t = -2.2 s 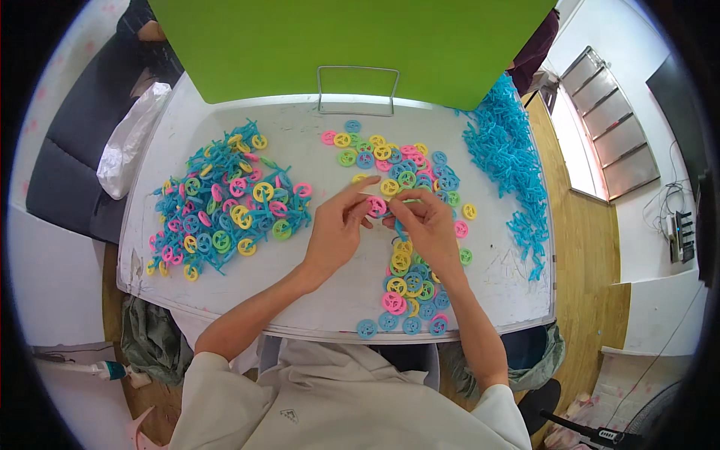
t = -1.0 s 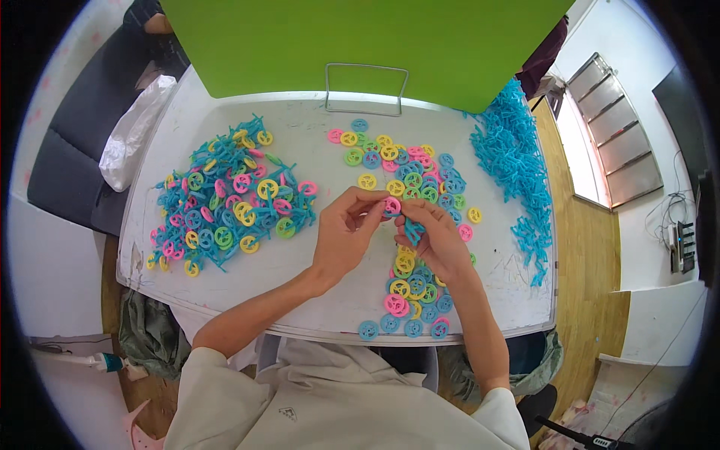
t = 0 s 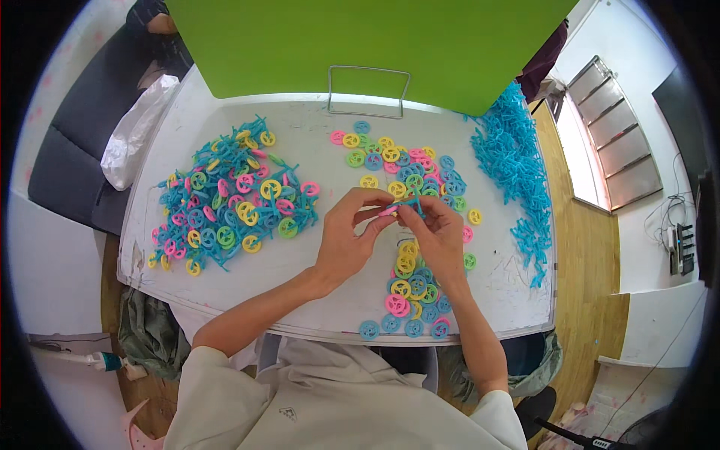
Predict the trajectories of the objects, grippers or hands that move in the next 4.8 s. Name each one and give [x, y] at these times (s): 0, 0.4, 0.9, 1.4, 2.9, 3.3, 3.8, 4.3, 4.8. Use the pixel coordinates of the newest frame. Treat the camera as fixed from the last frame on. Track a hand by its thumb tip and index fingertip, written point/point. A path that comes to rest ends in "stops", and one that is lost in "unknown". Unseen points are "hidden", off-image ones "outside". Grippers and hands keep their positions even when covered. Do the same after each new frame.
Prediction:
pink plastic wheel: [389, 209] [387, 203] [387, 204] [387, 209] [378, 207] [420, 213] hidden hidden hidden
pink plastic wheel: [396, 303] [396, 303] [396, 303] [396, 303] [396, 303] [396, 303] [396, 259] [382, 214] [387, 213]
teal plastic stem piece: [411, 202] [410, 202] [405, 212] [401, 218] [393, 212] [444, 201] hidden hidden hidden
teal plastic stem piece: hidden hidden hidden hidden hidden hidden [436, 207] [403, 223] [407, 217]
left hand: [389, 217]/[389, 199] [382, 209]/[385, 199] [381, 204]/[387, 194] [382, 204]/[387, 196] [374, 199]/[378, 194] [393, 238]/[388, 221] [393, 264]/[400, 245] [383, 207]/[380, 209] [378, 208]/[386, 207]
right hand: [402, 212]/[403, 200] [403, 211]/[414, 183] [399, 221]/[403, 205] [401, 221]/[403, 212] [405, 231]/[400, 194] [423, 208]/[423, 197] [423, 211]/[427, 199] [404, 231]/[409, 217] [399, 224]/[404, 214]

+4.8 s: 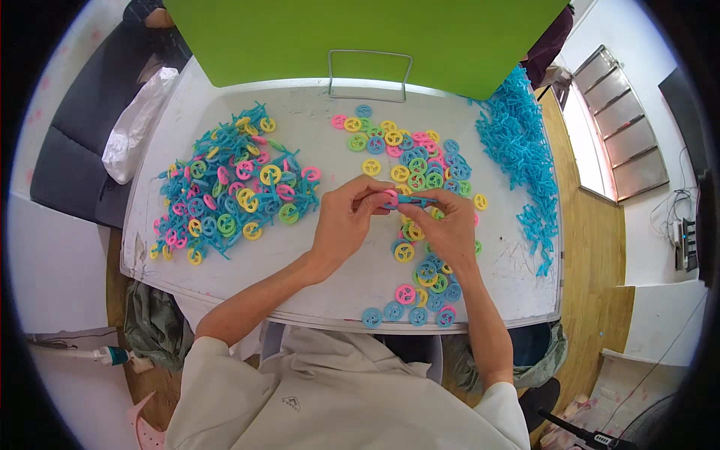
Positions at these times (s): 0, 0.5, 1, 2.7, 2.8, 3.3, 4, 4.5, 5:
pink plastic wheel: hidden [413, 225] hidden [308, 201] stops
pink plastic wheel: [389, 197] [391, 196] [386, 193] [311, 230] stops
yellow plastic wheel: [404, 252] [404, 252] [404, 252] [404, 253] [404, 259] [395, 205] [384, 194] [383, 192] [383, 208]
teal plastic stem piece: [411, 201] [411, 194] [410, 194] [324, 218] [324, 218] hidden hidden hidden hidden
teal plastic stem piece: hidden hidden hidden [546, 226] [537, 209] [428, 204] [413, 183] [411, 194] [406, 206]
left hand: [380, 193]/[388, 192] [379, 192]/[392, 184] [378, 190]/[385, 189] [394, 252]/[397, 241] [396, 255]/[400, 244] [391, 199]/[395, 197] [383, 194]/[387, 189] [382, 193]/[383, 188] [372, 206]/[380, 204]
right hand: [402, 208]/[407, 198] [403, 200]/[405, 195] [400, 199]/[407, 195] [561, 224]/[554, 219] [551, 208]/[547, 201] [431, 215]/[432, 202] [406, 193]/[411, 199] [405, 203]/[412, 208] [398, 218]/[404, 215]

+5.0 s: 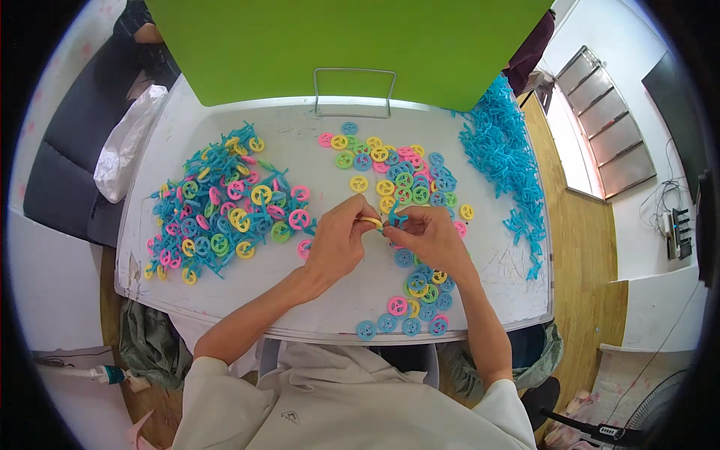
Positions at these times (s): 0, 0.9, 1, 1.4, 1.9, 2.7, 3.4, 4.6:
yellow plastic wheel: [371, 223] [377, 209] [375, 206] [372, 218] [375, 220] hidden hidden hidden
yellow plastic wheel: [359, 183] [359, 183] [359, 183] [359, 183] [359, 183] [359, 183] [376, 201] [369, 214]
teal plastic stem piece: [394, 219] [391, 220] [384, 221] [380, 221] [381, 234] hidden hidden hidden
left hand: [361, 221]/[369, 219] [374, 208]/[378, 194] [371, 204]/[374, 191] [370, 206]/[379, 193] [370, 211]/[379, 198] [360, 193]/[364, 176] [372, 199]/[381, 190] [375, 214]/[372, 213]
right hand: [387, 232]/[393, 228] [388, 226]/[394, 195] [388, 226]/[390, 206] [392, 224]/[396, 212] [387, 223]/[390, 220] [393, 239]/[392, 192] [409, 220]/[405, 200] [391, 234]/[396, 222]

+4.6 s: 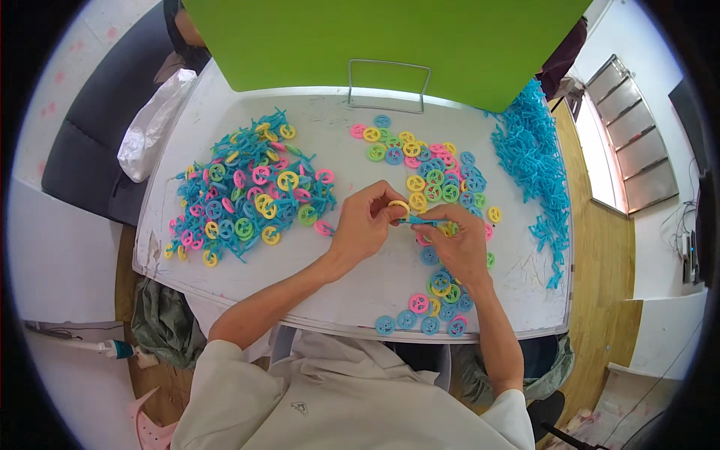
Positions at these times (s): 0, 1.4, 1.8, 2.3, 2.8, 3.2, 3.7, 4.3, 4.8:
yellow plastic wheel: [398, 209] [412, 211] [377, 223] [330, 239] stops
yellow plastic wheel: hidden [423, 254] [423, 254] [419, 252] [411, 211] [413, 218] [405, 205] [416, 207] [412, 206]
teal plastic stem piece: [419, 220] [427, 215] [391, 220] [343, 226] hidden hidden hidden hidden hidden
teal plastic stem piece: hidden hidden hidden [544, 227] [450, 228] [441, 227] [437, 212] [440, 207] [434, 207]
left hand: [403, 210]/[401, 208] [399, 205]/[414, 199] [372, 203]/[376, 203] [415, 255]/[420, 242] [413, 208]/[415, 203] [414, 214]/[416, 212] [406, 200]/[408, 201] [405, 206]/[416, 196] [402, 208]/[412, 200]
right hand: [419, 231]/[424, 219] [421, 218]/[430, 212] [509, 219]/[517, 203] [542, 224]/[546, 220] [440, 210]/[433, 209] [434, 207]/[426, 210] [429, 218]/[429, 207] [427, 215]/[426, 207] [428, 209]/[425, 205]

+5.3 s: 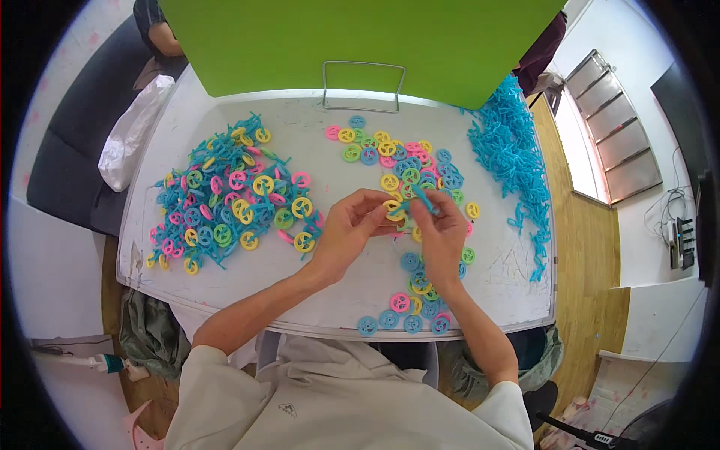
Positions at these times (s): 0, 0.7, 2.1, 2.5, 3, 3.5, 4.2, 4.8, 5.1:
yellow plastic wheel: [393, 210] [432, 229] [405, 233] [410, 238] [410, 235] [408, 236] hidden hidden hidden
yellow plastic wheel: hidden [394, 196] [383, 204] [389, 201] [396, 204] [400, 204] [356, 208] [317, 211] [317, 211]
green plastic wheel: hidden hidden hidden hidden hidden hidden [398, 222] [392, 219] [393, 203]
teal plastic stem piece: hidden hidden hidden hidden hidden hidden [523, 216] [515, 202] [459, 190]
left hand: [383, 206]/[391, 197] [385, 203]/[391, 192] [387, 206]/[383, 203] [391, 203]/[390, 199] [387, 203]/[396, 194] [387, 202]/[395, 195] [329, 198]/[332, 196] [392, 228]/[401, 213] [392, 210]/[398, 195]
right hand: [413, 204]/[415, 193] [424, 194]/[425, 182] [402, 210]/[403, 207] [409, 208]/[410, 197] [408, 216]/[410, 205] [407, 216]/[413, 207] [511, 215]/[524, 213] [504, 205]/[512, 205] [457, 200]/[461, 189]

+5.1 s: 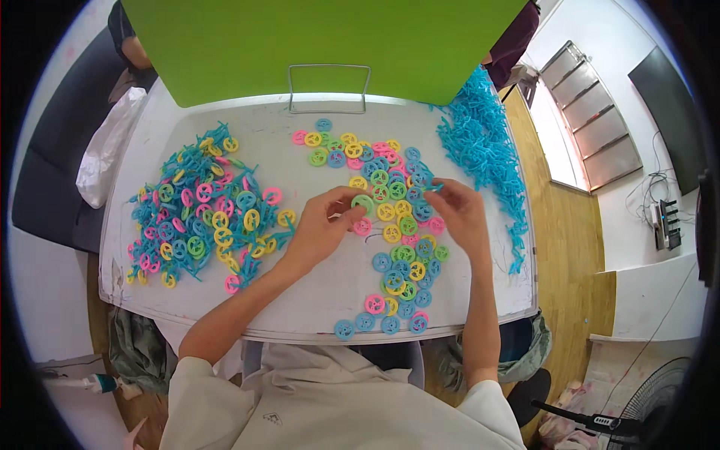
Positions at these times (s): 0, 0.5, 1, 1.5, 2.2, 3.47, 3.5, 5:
green plastic wheel: [362, 205] [364, 211] [364, 215] [371, 214] [371, 206] [362, 203] [362, 204] [369, 242]
teal plastic stem piece: [430, 188] [387, 221] [381, 224] [387, 213] [391, 206] [385, 207] [386, 206] hidden
left hand: [362, 212]/[367, 196] [367, 208]/[367, 202] [356, 218]/[366, 211] [352, 215]/[373, 201] [359, 215]/[372, 199] [370, 205]/[372, 203] [369, 205]/[371, 203] [357, 203]/[365, 190]
right hand: [429, 198]/[432, 186] [391, 227]/[387, 213] [385, 228]/[385, 217] [382, 221]/[382, 213] [385, 212]/[391, 198] [379, 212]/[378, 200] [378, 213]/[377, 201] [373, 212]/[374, 208]

